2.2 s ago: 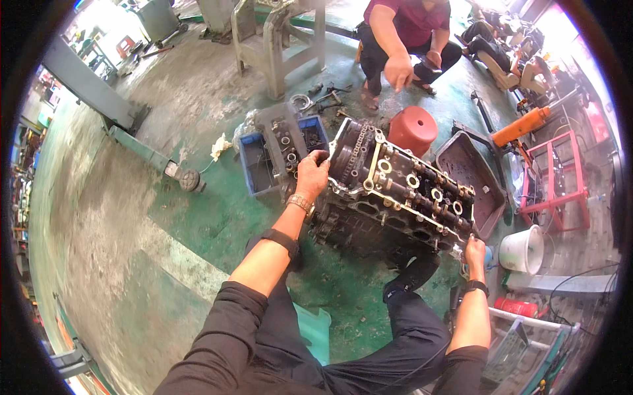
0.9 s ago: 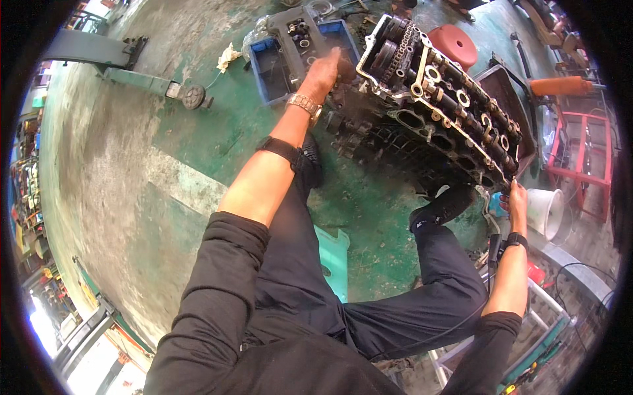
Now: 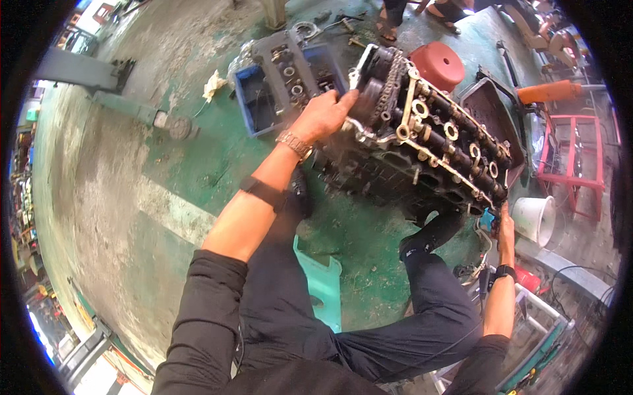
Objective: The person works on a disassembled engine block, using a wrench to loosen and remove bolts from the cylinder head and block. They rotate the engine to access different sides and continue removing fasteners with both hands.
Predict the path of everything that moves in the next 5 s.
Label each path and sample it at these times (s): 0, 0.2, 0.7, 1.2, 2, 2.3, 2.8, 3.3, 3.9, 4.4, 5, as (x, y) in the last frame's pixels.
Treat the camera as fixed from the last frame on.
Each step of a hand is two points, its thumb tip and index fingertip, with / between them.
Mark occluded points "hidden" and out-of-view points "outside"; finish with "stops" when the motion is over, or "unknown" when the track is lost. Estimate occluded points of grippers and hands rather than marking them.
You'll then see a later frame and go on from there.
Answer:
engine block with exposed camshafts: (420, 143) (422, 145) (414, 147) (415, 145) (409, 146) (406, 143) (400, 147) (397, 144) (407, 141) (415, 143) (419, 143)
left hand: (356, 94)/(336, 105) (359, 77)/(343, 90) (375, 78)/(351, 84) (370, 72)/(345, 79) (360, 88)/(333, 95) (343, 105)/(322, 113) (325, 100)/(322, 112) (327, 102)/(323, 104) (344, 115)/(336, 116) (354, 120)/(342, 122) (259, 123)/(295, 121)
right hand: (505, 202)/(496, 222) (509, 200)/(496, 218) (505, 188)/(490, 201) (505, 187)/(499, 209) (504, 186)/(494, 200) (510, 194)/(499, 202) (511, 203)/(490, 213) (505, 200)/(491, 219) (494, 202)/(493, 221) (498, 201)/(493, 218) (504, 202)/(503, 221)

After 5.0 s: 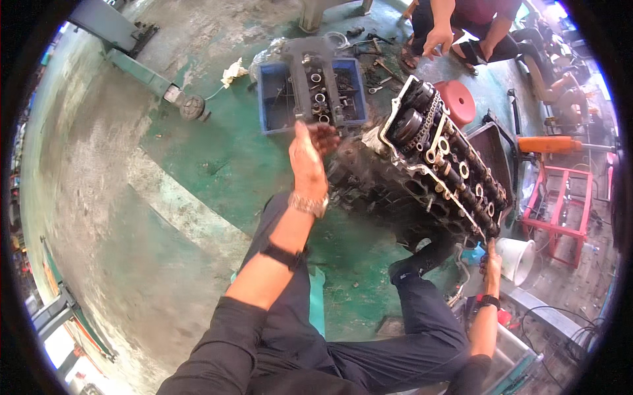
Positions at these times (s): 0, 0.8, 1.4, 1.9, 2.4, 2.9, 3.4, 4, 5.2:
left hand: (296, 123)/(330, 130) (401, 186)/(399, 165) (400, 187)/(393, 163) (387, 218)/(389, 211) (381, 252)/(385, 249) (363, 274)/(366, 273) (360, 269)/(365, 269) (375, 267)/(379, 269) (373, 230)/(372, 235)
right hand: (492, 239)/(488, 256) (494, 238)/(486, 256) (493, 237)/(484, 256) (493, 234)/(487, 254) (520, 229)/(518, 237) (503, 236)/(506, 239) (500, 232)/(505, 231) (520, 246)/(519, 241) (451, 93)/(450, 98)

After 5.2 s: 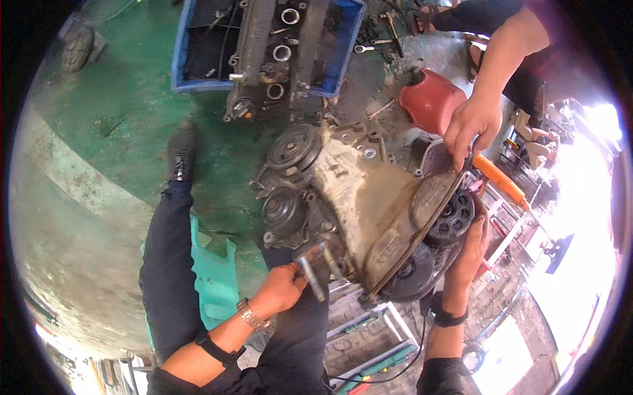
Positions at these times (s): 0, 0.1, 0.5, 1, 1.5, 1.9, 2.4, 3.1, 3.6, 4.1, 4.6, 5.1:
engine block with exposed camshafts: (371, 212) (373, 214) (366, 225) (361, 224) (360, 227) (356, 228) (363, 221) (379, 215) (373, 219) (373, 222) stops
left hand: (306, 278)/(302, 273) (305, 285)/(306, 269) (303, 298)/(311, 291) (284, 284)/(299, 286) (282, 309)/(286, 303) (272, 308)/(276, 308) (287, 296)/(293, 284) (333, 337)/(330, 325) (344, 317)/(343, 307) (349, 305)/(349, 295) (349, 292)/(350, 289) (350, 291)/(350, 284)
right hand: (481, 217)/(472, 195) (482, 221)/(471, 197) (482, 231)/(469, 207) (475, 239)/(467, 218) (473, 243)/(466, 221) (474, 238)/(464, 216) (476, 232)/(467, 205) (472, 181)/(463, 168) (468, 191)/(457, 172) (465, 179)/(456, 164) (460, 168)/(448, 160) (451, 162)/(445, 160)

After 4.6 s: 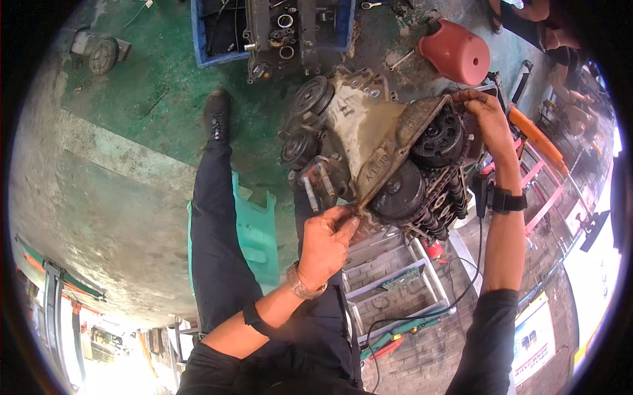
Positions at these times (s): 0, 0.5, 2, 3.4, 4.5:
metal combination wrench: hidden hidden (419, 165) (379, 136) (365, 249)
engine block with exposed camshafts: (381, 158) (378, 158) (393, 165) (399, 165) (397, 169)
left hand: (356, 220)/(358, 218) (357, 219)/(358, 213) (346, 211)/(348, 209) (334, 196)/(337, 184) (320, 196)/(320, 183)
right hand: (465, 103)/(453, 97) (454, 97)/(450, 96) (478, 169)/(477, 164) (409, 159)/(408, 164) (386, 257)/(382, 251)

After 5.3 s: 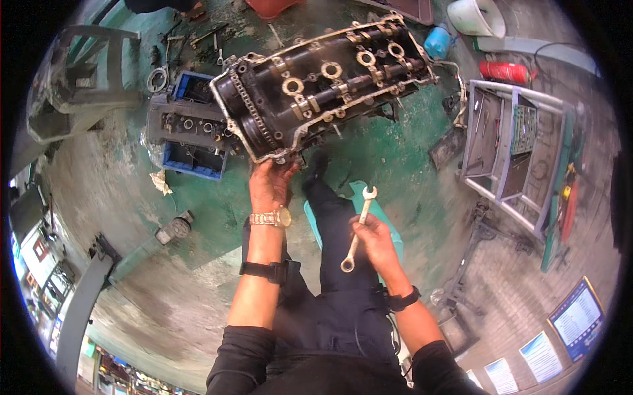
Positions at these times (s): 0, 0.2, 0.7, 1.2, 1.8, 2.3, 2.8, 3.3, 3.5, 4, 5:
metal combination wrench: (359, 229) (353, 241) (369, 225) (371, 186) (306, 186) (270, 158) (276, 91) (287, 21) (286, 31) (315, 19) (420, 178)
left hand: (267, 159)/(274, 151) (264, 160)/(272, 152) (259, 162)/(265, 157) (229, 170)/(235, 168) (223, 132)/(230, 128) (223, 117)/(232, 112) (240, 103)/(247, 96) (250, 85)/(254, 75) (248, 83)/(252, 73) (258, 155)/(263, 154) (294, 159)/(297, 156)
right hand: (355, 224)/(351, 222) (352, 234)/(348, 232) (369, 218)/(365, 219) (364, 183)/(358, 183) (276, 185)/(274, 187) (233, 153)/(233, 164) (233, 94)/(252, 96) (251, 26)/(253, 25) (249, 32)/(250, 33) (280, 33)/(289, 33) (394, 167)/(392, 165)

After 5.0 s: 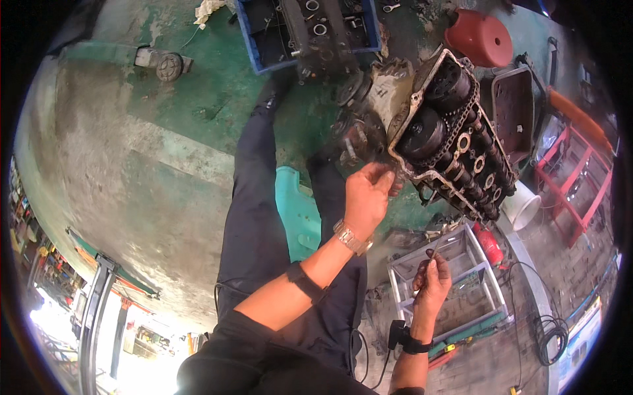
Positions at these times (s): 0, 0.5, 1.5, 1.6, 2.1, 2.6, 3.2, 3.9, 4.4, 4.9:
metal combination wrench: (423, 273) (410, 266) (408, 279) (400, 280) (327, 296) (288, 291) (378, 278) (424, 265) (406, 287) (445, 247)
left hand: (391, 173)/(394, 173) (392, 161)/(394, 163) (314, 168)/(313, 165) (283, 164)/(284, 159) (301, 113)/(305, 110) (308, 84)/(304, 81) (376, 63)/(335, 47) (314, 100)/(285, 81) (400, 158)/(366, 128) (334, 104)/(331, 110)
right hand: (435, 261)/(430, 254) (410, 269)/(408, 262) (406, 283)/(404, 276) (398, 284)/(397, 278) (329, 295)/(325, 295) (290, 291)/(287, 289) (379, 279)/(377, 274) (423, 268)/(422, 263) (418, 278)/(414, 275) (448, 240)/(445, 236)

